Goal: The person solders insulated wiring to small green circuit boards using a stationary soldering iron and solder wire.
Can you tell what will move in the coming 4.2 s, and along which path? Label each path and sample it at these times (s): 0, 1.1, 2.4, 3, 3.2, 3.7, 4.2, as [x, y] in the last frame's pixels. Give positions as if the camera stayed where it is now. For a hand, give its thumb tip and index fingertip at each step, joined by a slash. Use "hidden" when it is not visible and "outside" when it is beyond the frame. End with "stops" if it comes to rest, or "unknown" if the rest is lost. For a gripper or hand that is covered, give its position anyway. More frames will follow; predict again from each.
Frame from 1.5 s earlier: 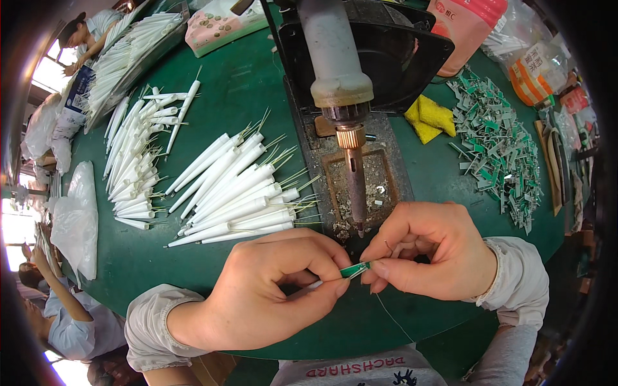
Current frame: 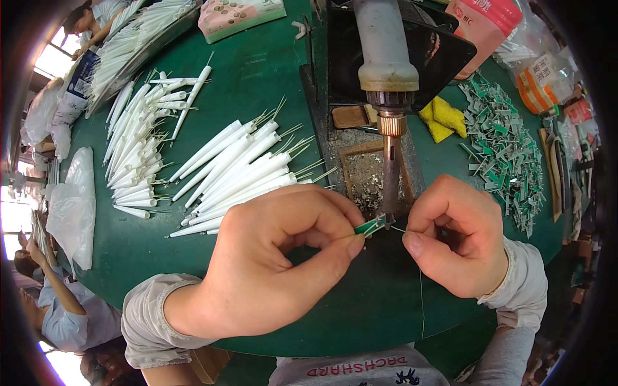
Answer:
thin solder wire: [421, 285] [487, 266] [456, 313] [444, 319] [432, 314] [417, 306] [408, 311]
small green circuit board: [370, 226] [374, 298] stops
small green circuit board: hidden [466, 150] [385, 271] [365, 278] [368, 281] [370, 268] [371, 285]
left hand: [353, 250]/[350, 244] [351, 308]/[352, 307] [307, 256]/[316, 241] [343, 292]/[350, 275] [344, 285]/[354, 274] [345, 288]/[350, 276] [336, 291]/[349, 302]
right hand: [406, 243]/[421, 236] [475, 155]/[481, 151] [403, 278]/[407, 268] [381, 290]/[389, 275] [389, 281]/[392, 273] [396, 270]/[394, 254] [392, 291]/[389, 284]

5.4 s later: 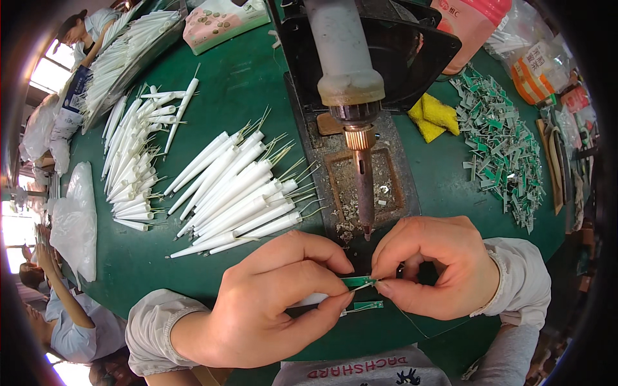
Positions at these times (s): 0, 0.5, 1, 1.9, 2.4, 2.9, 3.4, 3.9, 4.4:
thin solder wire: [403, 314] [401, 308] [402, 304] [411, 294] [411, 293] [463, 256] [488, 234] stops
white tapered wired tube: [309, 300] [305, 298] [307, 281] [293, 266] [311, 283] [324, 294] [322, 311] [319, 328] [319, 328]
small green circuit board: [357, 282] [361, 280] [364, 263] [351, 240] [353, 231] [361, 285] [369, 321] stops
left hand: [337, 299]/[342, 291] [341, 297]/[343, 290] [337, 282]/[339, 278] [338, 257]/[334, 253] [330, 248]/[324, 239] [342, 292]/[344, 294] [341, 305]/[342, 294] [287, 236]/[291, 216] [325, 289]/[330, 277]
right hand: [387, 283]/[385, 270] [386, 279]/[386, 267] [388, 264]/[387, 246] [395, 249]/[408, 240] [396, 251]/[405, 237] unknown

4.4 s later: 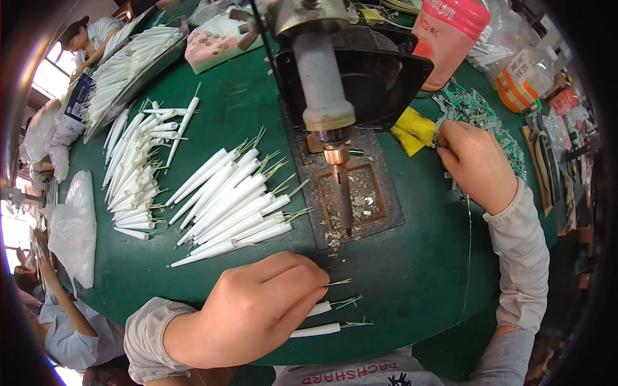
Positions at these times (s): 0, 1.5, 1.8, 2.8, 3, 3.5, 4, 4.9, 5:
thin solder wire: [470, 241] [388, 318] [382, 309] [370, 314] [371, 312] [385, 294] [385, 292] [380, 292] [385, 298]
white tapered wired tube: hidden hidden [300, 291] [308, 288] [307, 285] [305, 274] [303, 262] hidden hidden
small green circuit board: [437, 141] [351, 286] [349, 271] [343, 276] [345, 273] [351, 250] [354, 240] [340, 234] [338, 234]
left hand: [315, 293]/[319, 281] [327, 293]/[334, 285] [328, 294]/[331, 286] [328, 291]/[332, 286] [329, 289]/[333, 284] [336, 266]/[333, 262] [334, 261]/[331, 254] [325, 250]/[320, 245] [322, 250]/[318, 244]
right hand: [445, 151]/[448, 139] [365, 289]/[367, 282] [368, 270]/[363, 262] [363, 281]/[359, 270] [364, 279]/[360, 269] [376, 261]/[382, 246] [377, 255]/[392, 243] [373, 254]/[386, 244] [371, 259]/[385, 249]

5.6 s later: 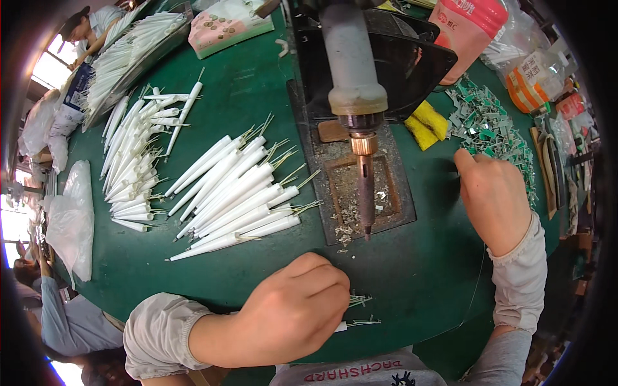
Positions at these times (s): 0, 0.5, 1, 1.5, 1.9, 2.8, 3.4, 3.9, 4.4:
thin solder wire: [482, 265] [477, 262] [443, 315] [415, 312] [411, 313] [407, 309] [403, 298] [399, 294] [395, 293]
small green circuit board: [347, 255] [346, 270] stops
white tapered wired tube: [264, 230] [280, 253] [299, 279] [299, 289] [307, 292] [302, 288] [307, 264] [311, 261] hidden
small green circuit board: hidden hidden [400, 254] [360, 277] [358, 275] [358, 277] [357, 247] [369, 240] [365, 235]
white tapered wired tube: [208, 247] [189, 262] [190, 287] stops
left hand: [339, 308]/[340, 303] [280, 240]/[286, 221] [319, 286]/[329, 266] [327, 296]/[334, 282] [337, 297]/[344, 283] [339, 288]/[341, 279] [341, 263]/[338, 256] [342, 260]/[340, 253] [345, 251]/[336, 241]
right hand: [472, 178]/[471, 172] [462, 164]/[466, 157] [409, 262]/[416, 248] [382, 282]/[372, 270] [380, 284]/[374, 269] [381, 279]/[374, 268] [393, 271]/[401, 251] [390, 265]/[400, 246] [385, 259]/[395, 243]

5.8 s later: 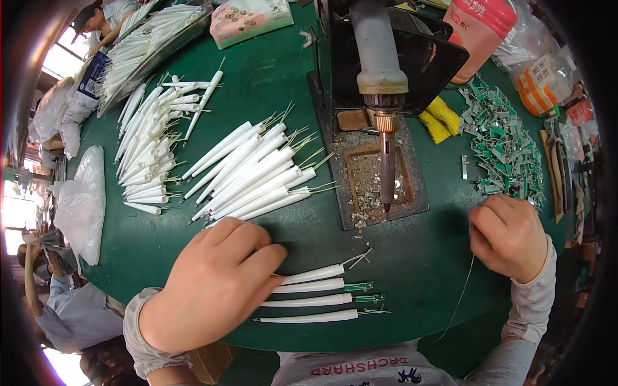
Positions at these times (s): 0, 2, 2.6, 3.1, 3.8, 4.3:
thin solder wire: [466, 283] [401, 296] [413, 282] [421, 279] [419, 277] [415, 276]
white tapered wired tube: hidden [328, 272] hidden hidden [330, 244] [262, 311]
small green circuit board: hidden [371, 256] [371, 233] [378, 221] [375, 221] [372, 214]
left hand: [278, 287]/[281, 261] [349, 275]/[350, 270] [352, 250]/[351, 249] [360, 242]/[356, 241] [358, 242]/[353, 241] [352, 235]/[344, 230]
right hand: [480, 227]/[479, 222] [395, 260]/[392, 250] [408, 239]/[407, 222] [407, 240]/[418, 223] [410, 240]/[418, 223] [405, 234]/[415, 220]

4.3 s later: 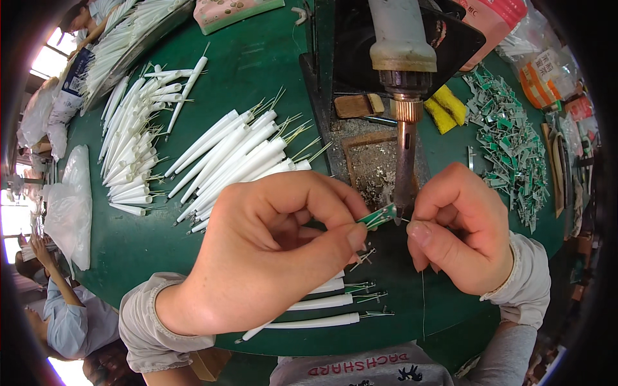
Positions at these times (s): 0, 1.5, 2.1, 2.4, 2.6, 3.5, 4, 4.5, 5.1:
thin solder wire: [423, 282] [469, 278] [426, 296] [415, 306] [414, 309] [411, 304] [419, 285] [418, 282] [432, 282]
white tapered wired tube: [257, 329] [313, 298] stops
small green circuit board: [379, 216] [374, 283] stops
white tapered wired tube: hidden [293, 212] [308, 248] [318, 271] [324, 286] [319, 277] [324, 249] hidden hidden
small green circuit board: hidden hidden [393, 255] [379, 267] [376, 268] [374, 263] [376, 223] stops
left hand: [355, 240]/[346, 234] [293, 223]/[305, 206] [334, 266]/[348, 260] [349, 295]/[359, 286] [352, 285]/[355, 276] [351, 279]/[353, 275] [358, 248]/[355, 245] [357, 248]/[352, 243] [351, 246]/[341, 245]
right hand: [413, 236]/[423, 220] [453, 197]/[459, 190] [415, 262]/[418, 251] [401, 270]/[402, 260] [402, 266]/[403, 258] [401, 260]/[400, 252] [412, 246]/[422, 228] [413, 245]/[425, 224] [429, 239]/[440, 235]

